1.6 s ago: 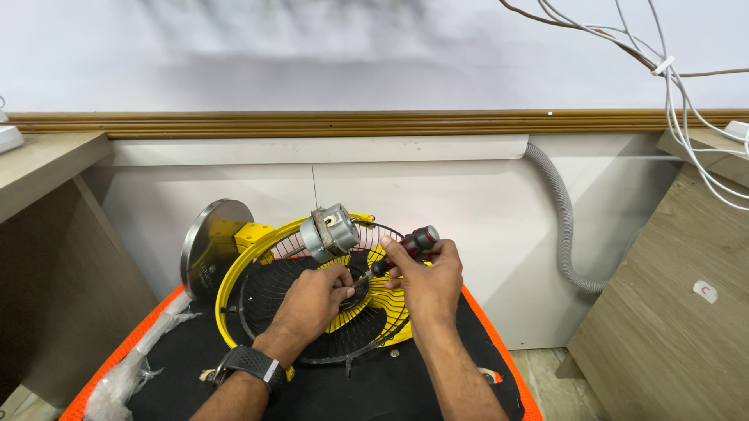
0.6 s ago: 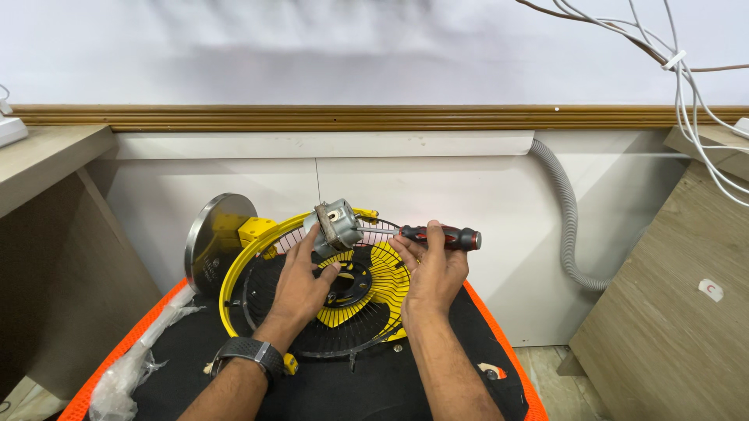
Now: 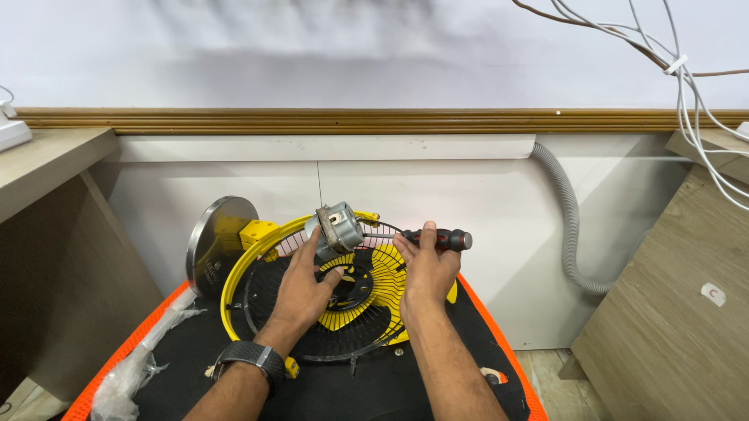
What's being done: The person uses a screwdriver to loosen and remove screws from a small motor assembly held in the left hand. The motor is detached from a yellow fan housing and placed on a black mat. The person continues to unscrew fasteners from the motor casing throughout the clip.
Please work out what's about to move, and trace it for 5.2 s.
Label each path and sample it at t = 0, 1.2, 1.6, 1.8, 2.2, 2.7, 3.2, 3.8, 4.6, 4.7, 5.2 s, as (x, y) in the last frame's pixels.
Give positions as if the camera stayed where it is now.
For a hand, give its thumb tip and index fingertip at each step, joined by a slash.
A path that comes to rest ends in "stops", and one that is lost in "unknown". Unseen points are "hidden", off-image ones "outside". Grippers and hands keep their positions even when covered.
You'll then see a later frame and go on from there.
red and black screwdriver: (419, 237) (375, 220) (365, 283) (366, 233) (366, 241) (407, 240) (383, 235) (388, 241) (389, 235) stops
small silver fan motor: (335, 230) (332, 227) (331, 229) (325, 237) (316, 249) (315, 246) (312, 243) (312, 243) (316, 258) stops
left hand: (339, 272)/(314, 226) (336, 268)/(318, 227) (338, 270)/(317, 228) (345, 266)/(299, 230) (335, 270)/(282, 239) (332, 264)/(278, 243) (331, 257)/(275, 241) (331, 247)/(274, 225) (309, 241)/(291, 231) (313, 241)/(299, 225) (305, 238)/(303, 229)
right hand: (431, 225)/(429, 232) (353, 209)/(367, 235) (339, 206)/(352, 232) (330, 228)/(345, 240) (352, 239)/(354, 252) (436, 215)/(422, 225) (405, 226)/(389, 230) (412, 231)/(397, 235) (401, 225)/(404, 232) (399, 225)/(403, 230) (394, 223)/(397, 223)

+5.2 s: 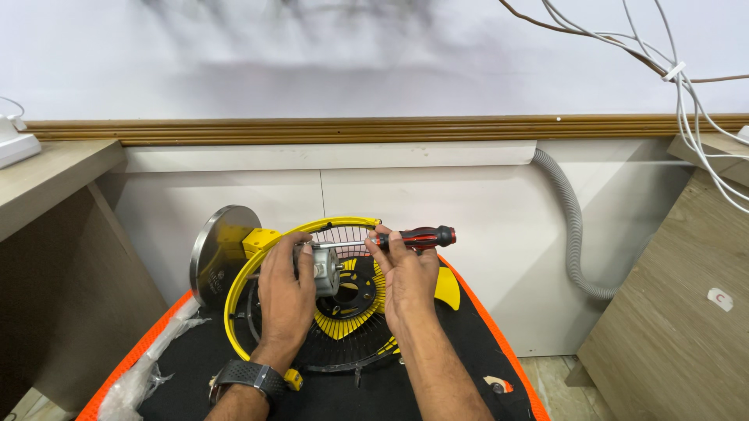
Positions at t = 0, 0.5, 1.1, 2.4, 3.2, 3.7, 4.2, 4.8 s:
red and black screwdriver: (392, 240) (390, 242) (388, 237) (377, 230) stops
right hand: (396, 233)/(400, 232) (399, 234)/(398, 234) (394, 228)/(404, 234) (380, 222)/(391, 226) (380, 226)/(394, 227) (378, 225)/(398, 220) (378, 226)/(393, 215) (379, 226)/(392, 227)

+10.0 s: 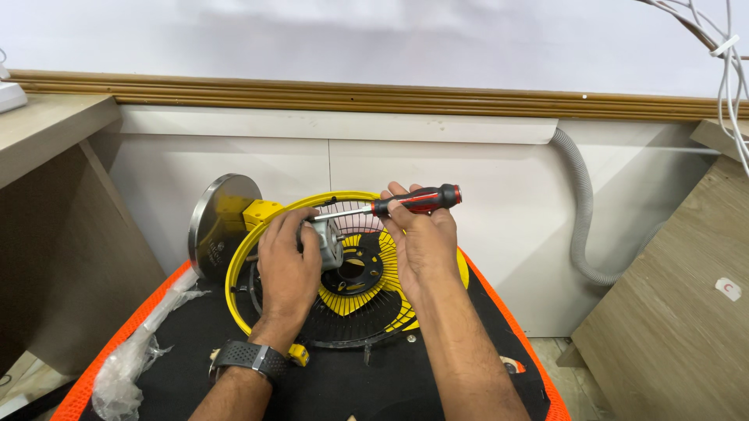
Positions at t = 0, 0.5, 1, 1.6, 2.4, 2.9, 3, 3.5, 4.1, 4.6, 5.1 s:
left hand: (306, 227)/(311, 215) (305, 226)/(311, 213) (306, 224)/(311, 212) (306, 223)/(310, 210) (306, 223)/(311, 211) (308, 223)/(311, 210) (308, 222)/(311, 210) (307, 223)/(309, 211) (302, 215)/(296, 217) (300, 219)/(300, 210) (303, 220)/(296, 216)
right hand: (394, 200)/(411, 184) (391, 198)/(402, 194) (390, 198)/(409, 189) (390, 197)/(401, 192) (390, 196)/(400, 198) (392, 192)/(409, 176) (390, 191)/(400, 177) (389, 196)/(398, 195) (390, 190)/(402, 175) (392, 191)/(397, 187) (398, 192)/(399, 197)

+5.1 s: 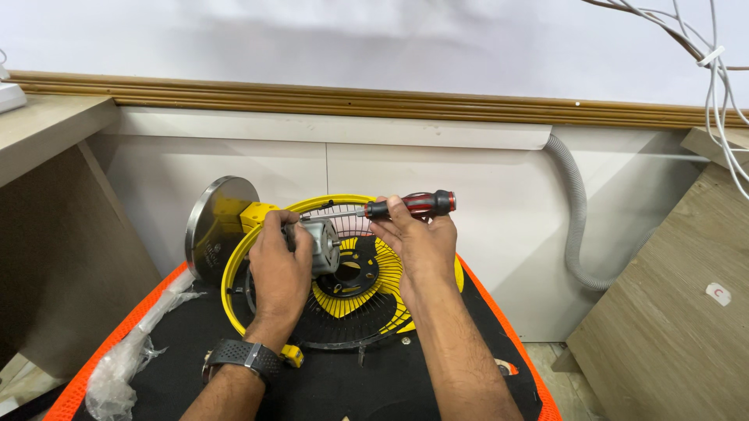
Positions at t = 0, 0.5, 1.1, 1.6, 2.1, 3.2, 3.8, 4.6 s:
right hand: (394, 199)/(395, 204) (406, 197)/(407, 204) (403, 202)/(402, 206) (394, 197)/(407, 206) (396, 194)/(404, 194) (387, 194)/(395, 180) (389, 191)/(398, 191) (391, 192)/(402, 180)

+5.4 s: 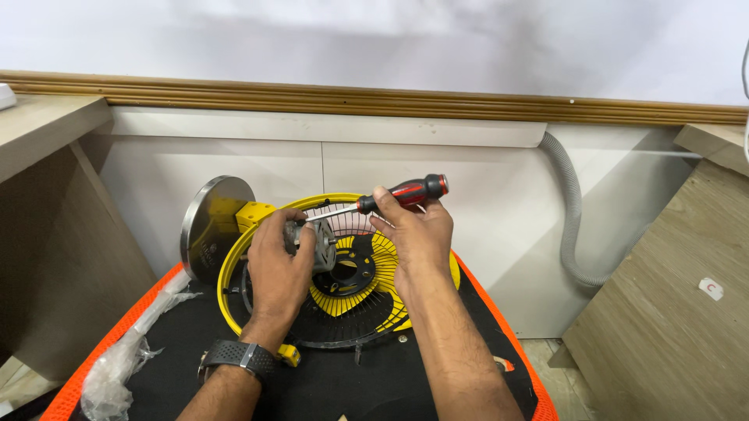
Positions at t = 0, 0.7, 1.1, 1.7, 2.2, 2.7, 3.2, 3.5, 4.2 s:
red and black screwdriver: (374, 202) (376, 204) (373, 199) (472, 117) (503, 29) (405, 138) (387, 198) (429, 125) (375, 163)
left hand: (309, 227)/(299, 219) (308, 225)/(298, 218) (307, 226)/(296, 218) (309, 225)/(292, 215) (309, 226)/(292, 218) (295, 224)/(291, 216) stops
right hand: (382, 198)/(395, 197) (382, 193)/(396, 184) (409, 164)/(393, 186) (481, 150)/(465, 140) (524, 51)/(497, 44) (427, 150)/(424, 155) (406, 195)/(405, 205) (464, 144)/(444, 142) (395, 169)/(395, 170)

